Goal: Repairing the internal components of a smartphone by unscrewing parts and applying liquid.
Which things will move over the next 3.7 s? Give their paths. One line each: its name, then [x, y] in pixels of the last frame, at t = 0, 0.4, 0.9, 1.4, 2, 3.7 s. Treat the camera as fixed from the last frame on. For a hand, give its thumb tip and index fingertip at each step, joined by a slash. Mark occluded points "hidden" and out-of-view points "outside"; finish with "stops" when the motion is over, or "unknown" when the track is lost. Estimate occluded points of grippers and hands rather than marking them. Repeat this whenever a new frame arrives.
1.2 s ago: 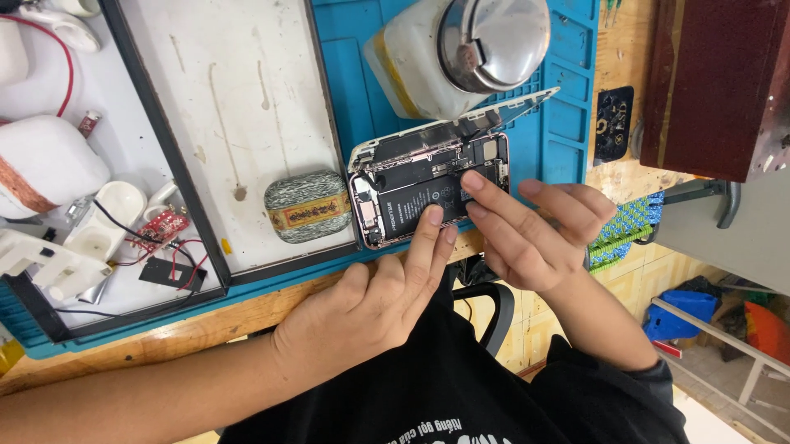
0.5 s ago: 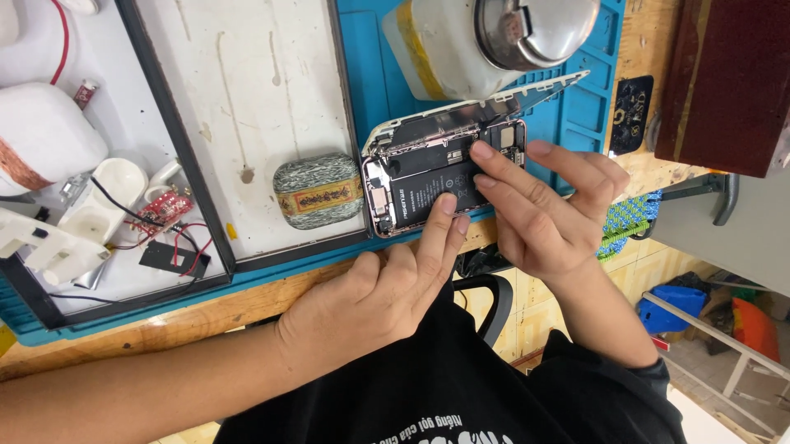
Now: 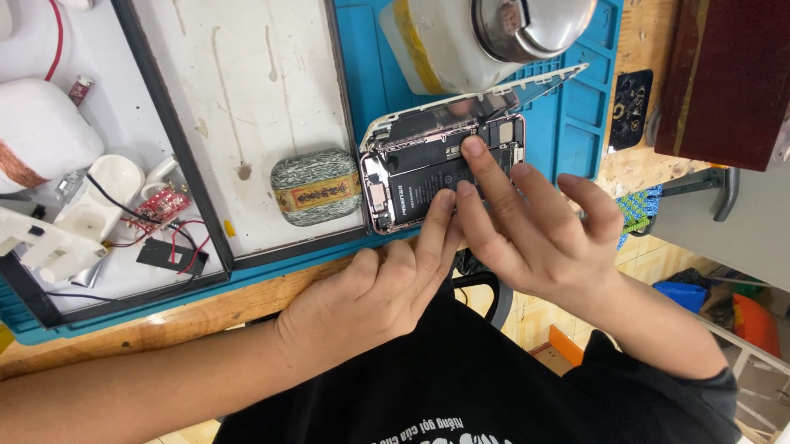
white smartphone: [442, 170] [444, 173] [450, 171] [448, 171] [452, 172] [458, 186]
left hand: [428, 267]/[461, 214] [431, 269]/[463, 215] [436, 270]/[470, 218] [436, 270]/[468, 216] [496, 299]/[500, 262] [393, 237]/[430, 175]
right hand: [465, 209]/[470, 189] [477, 217]/[478, 203] [482, 224]/[487, 214] [486, 213]/[486, 208] [495, 243]/[482, 205] unknown

